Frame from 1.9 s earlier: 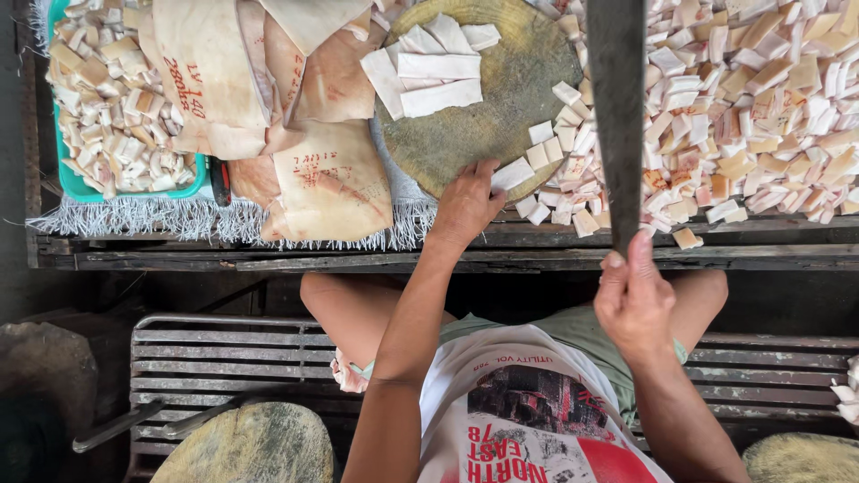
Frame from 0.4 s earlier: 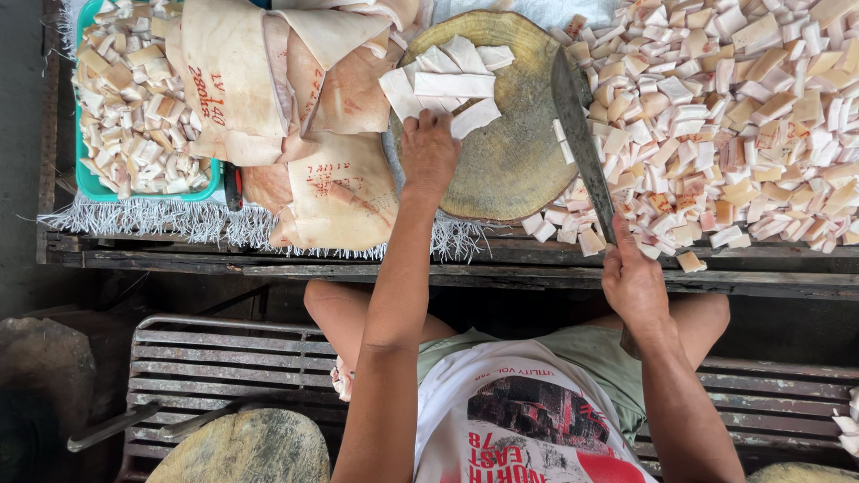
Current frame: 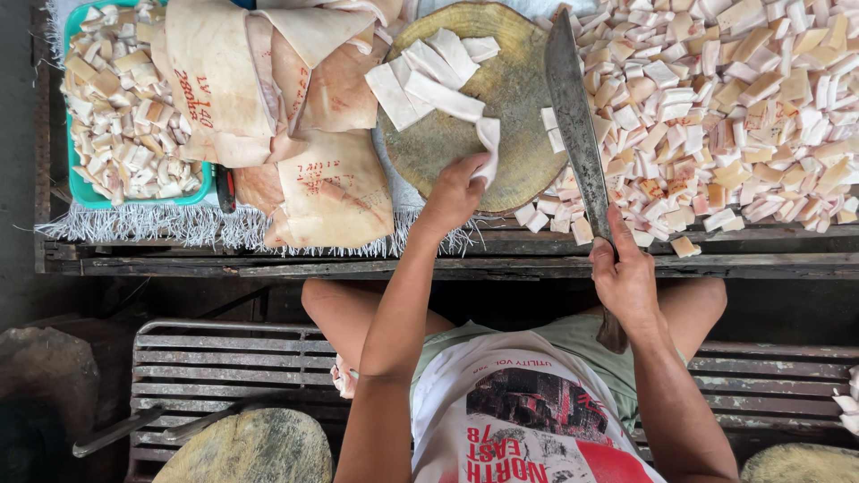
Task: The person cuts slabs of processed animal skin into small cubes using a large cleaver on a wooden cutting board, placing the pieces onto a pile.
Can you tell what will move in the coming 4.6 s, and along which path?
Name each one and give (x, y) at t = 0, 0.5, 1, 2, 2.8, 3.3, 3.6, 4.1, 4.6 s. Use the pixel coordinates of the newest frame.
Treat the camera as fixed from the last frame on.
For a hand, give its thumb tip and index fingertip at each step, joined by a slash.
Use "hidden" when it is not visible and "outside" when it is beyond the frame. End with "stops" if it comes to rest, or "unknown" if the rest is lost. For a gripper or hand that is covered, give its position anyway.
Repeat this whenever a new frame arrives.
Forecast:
large steel cleaver: (577, 127) (521, 146) (484, 160) (580, 122) (537, 128) (602, 125) (513, 154) (512, 161) (591, 113)
white skin strip: (487, 150) (470, 200) (455, 195) (483, 190) (499, 186) (504, 182) (499, 185) stops
white skin strip: (444, 97) (444, 97) (463, 160) (524, 111) (524, 111) (524, 111) (524, 111) (524, 111) (536, 113)
left hand: (481, 177)/(488, 154) (443, 201)/(448, 186) (429, 187)/(432, 172) (463, 211)/(454, 186) (480, 210)/(477, 187) (492, 203)/(487, 181) (494, 202)/(489, 181) (497, 205)/(490, 185) (516, 107)/(543, 94)
right hand: (601, 245)/(614, 206) (584, 251)/(581, 212) (571, 257)/(559, 219) (608, 249)/(623, 211) (580, 259)/(587, 227) (609, 256)/(634, 225) (570, 264)/(567, 226) (570, 267)/(567, 225) (606, 241)/(624, 202)

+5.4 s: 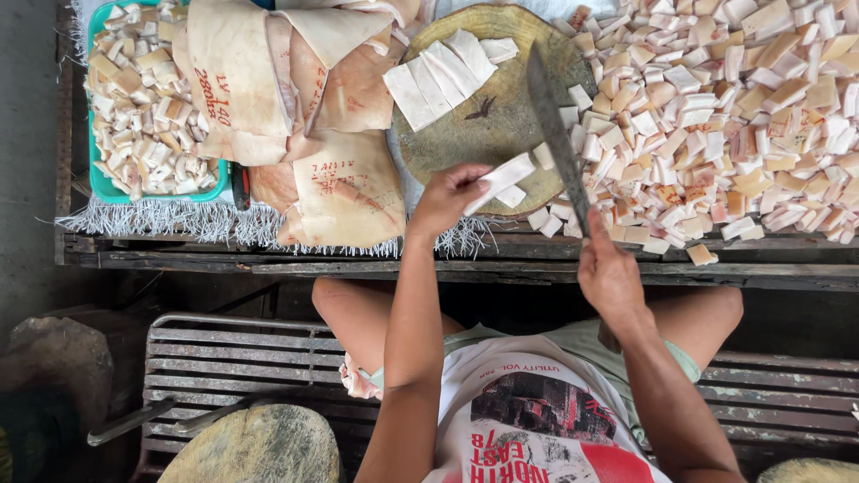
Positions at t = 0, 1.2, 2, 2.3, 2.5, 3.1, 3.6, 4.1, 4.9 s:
large steel cleaver: (554, 134) (560, 124) (553, 142) (558, 127) (533, 162) (531, 152) (541, 143) (552, 128) (442, 151)
white skin strip: (499, 181) (517, 182) (511, 189) (515, 184) (510, 187) (505, 188) hidden hidden hidden
wide white skin strip: (408, 98) (408, 98) (408, 98) (408, 98) (408, 98) (408, 98) (406, 90) (432, 107) (399, 190)
left hand: (488, 185)/(492, 170) (501, 204)/(502, 174) (491, 207)/(491, 186) (497, 204)/(495, 184) (499, 203)/(496, 184) (500, 204)/(492, 183) (416, 109)/(385, 89) (433, 97)/(424, 95) (392, 187)/(385, 184)
right hand: (589, 245)/(594, 208) (596, 252)/(605, 221) (603, 266)/(605, 222) (593, 260)/(601, 225) (587, 270)/(585, 228) (582, 274)/(587, 232) (589, 248)/(590, 209) (590, 241)/(596, 201) (543, 255)/(530, 224)

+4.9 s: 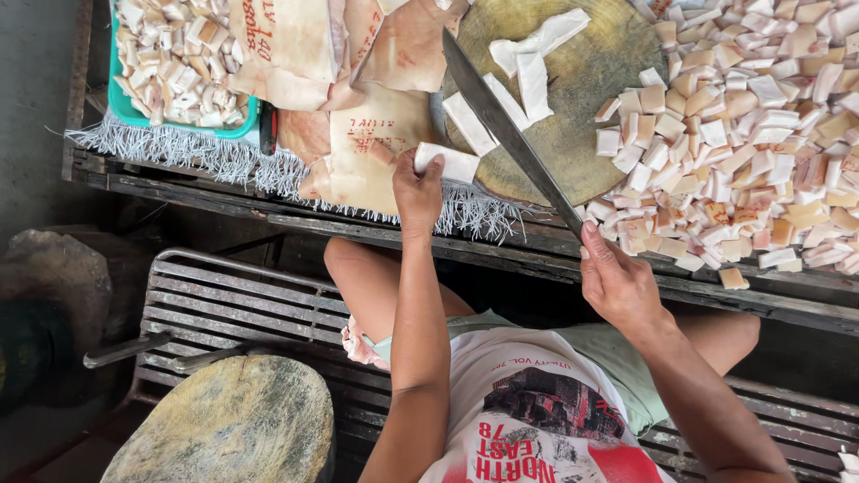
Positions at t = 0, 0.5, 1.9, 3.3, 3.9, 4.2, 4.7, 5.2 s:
large steel cleaver: (506, 127) (568, 168) (615, 139) (603, 144) (680, 109) (703, 87) (708, 101) (596, 152)
wide white skin strip: (447, 162) (508, 149) (568, 179) (575, 171) hidden hidden hidden hidden
white skin strip: (468, 123) (520, 103) (555, 105) (555, 105) (602, 95) (616, 83) (610, 88) (513, 155)
white skin strip: (506, 103) (540, 85) (599, 68) stops
long irregular white skin strip: (540, 39) (540, 39) (540, 39) (540, 39) (552, 33) (552, 26) stops
left hand: (438, 158)/(431, 153) (492, 148)/(474, 129) (548, 200)/(543, 177) (528, 175)/(523, 158) (574, 110)/(574, 82) (604, 116)/(592, 79) (589, 109)/(584, 92) (498, 160)/(501, 149)
right hand: (591, 254)/(588, 220) (627, 276)/(627, 233) (638, 284)/(654, 246) (637, 285)/(653, 241) (700, 235)/(712, 194) (704, 216)/(721, 175) (701, 232)/(719, 193) (644, 263)/(649, 226)

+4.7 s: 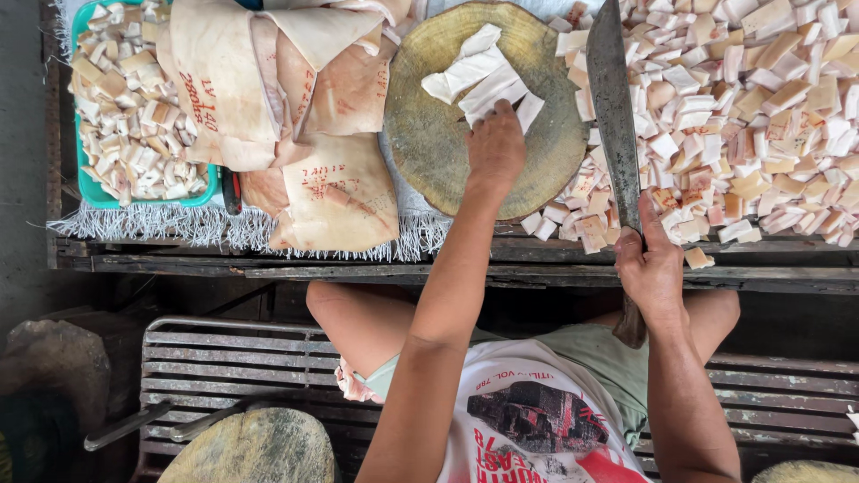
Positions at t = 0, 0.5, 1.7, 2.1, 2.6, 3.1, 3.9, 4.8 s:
large steel cleaver: (613, 114) (522, 177) (523, 185) (542, 156) (511, 172) (506, 173) (580, 135) (571, 170)
white skin strip: (525, 114) (446, 191) (483, 195) (500, 197) (496, 200) (500, 194) stops
white skin strip: (501, 101) (501, 101) (489, 149) (527, 118) (527, 118) (527, 118) (527, 118) (502, 111)
white skin strip: (491, 91) (491, 91) (499, 138) (532, 100) stops
tapered white skin strip: (485, 81) (485, 81) (514, 126) (542, 83) stops
left hand: (513, 134)/(505, 119) (434, 197)/(437, 186) (468, 206)/(472, 186) (476, 219)/(471, 190) (479, 215)/(474, 189) (489, 213)/(483, 192) (507, 172)/(507, 161) (498, 105)/(473, 73)
right hand: (635, 237)/(644, 197) (588, 276)/(585, 239) (601, 286)/(588, 243) (586, 273)/(591, 230) (571, 292)/(568, 244) (563, 290)/(559, 246) (610, 273)/(625, 231) (607, 295)/(619, 253)

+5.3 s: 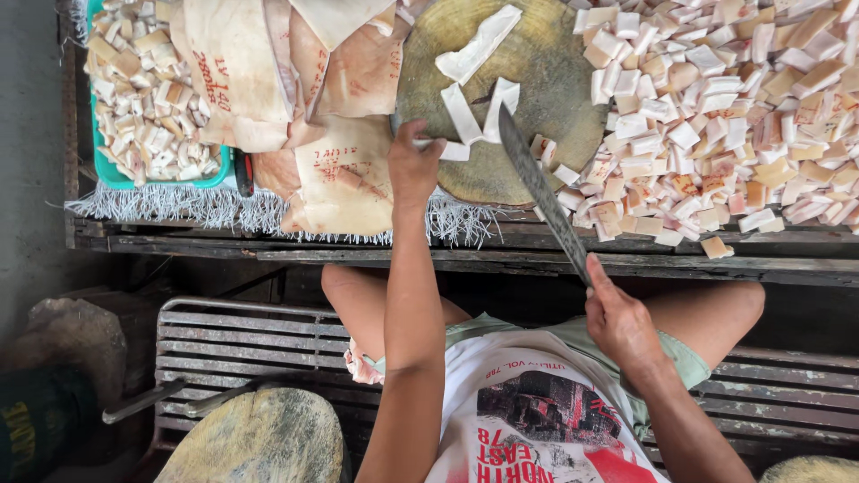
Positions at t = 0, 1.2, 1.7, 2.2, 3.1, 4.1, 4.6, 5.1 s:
large steel cleaver: (540, 188) (562, 145) (526, 160) (533, 149) (623, 122) (530, 167) (601, 120) (562, 151)
white skin strip: (447, 150) (513, 177) (509, 178) (516, 175) hidden hidden hidden hidden
white skin strip: (460, 114) (460, 114) (460, 114) (460, 114) (536, 80) (481, 162) (530, 176) (526, 177)
tapered white skin strip: (501, 109) (540, 47) (540, 47) (540, 47) (540, 47) (511, 117) (555, 77) (555, 77)
left hand: (440, 141)/(422, 122) (503, 198)/(494, 165) (494, 197)/(483, 164) (507, 190)/(497, 165) (524, 109)/(524, 68) (465, 153)/(465, 144) (515, 193)/(507, 168) (505, 191)/(501, 173)
right hand: (593, 297)/(594, 253) (608, 260)/(612, 218) (583, 279)/(579, 234) (588, 275)/(588, 235) (643, 258)/(658, 219) (605, 273)/(597, 225) (635, 258)/(648, 213) (610, 274)/(612, 227)

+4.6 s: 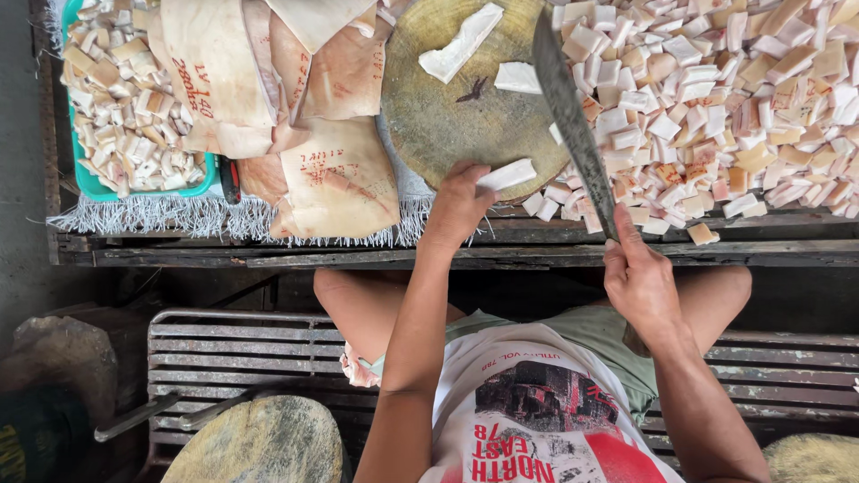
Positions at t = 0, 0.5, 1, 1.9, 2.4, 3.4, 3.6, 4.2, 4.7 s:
large steel cleaver: (572, 118) (537, 150) (515, 159) (589, 117) (537, 191) (535, 153) (597, 125) (596, 120) (523, 158)
tapered white skin strip: (518, 78) (518, 78) (518, 78) (534, 79) (460, 95) (503, 181) (506, 179) (506, 177) (500, 182)
left hand: (494, 193)/(486, 169) (485, 192)/(479, 175) (495, 192)/(488, 177) (523, 106)/(525, 49) (464, 109)/(458, 97) (490, 198)/(482, 173) (493, 197)/(486, 172) (503, 193)/(490, 172) (456, 158)/(452, 149)
right hand: (614, 250)/(623, 206) (591, 268)/(589, 222) (577, 271)/(573, 226) (614, 254)/(630, 211) (589, 294)/(593, 252) (589, 270)/(589, 226) (616, 267)/(643, 233) (611, 265)/(640, 233) (588, 288)/(590, 240)

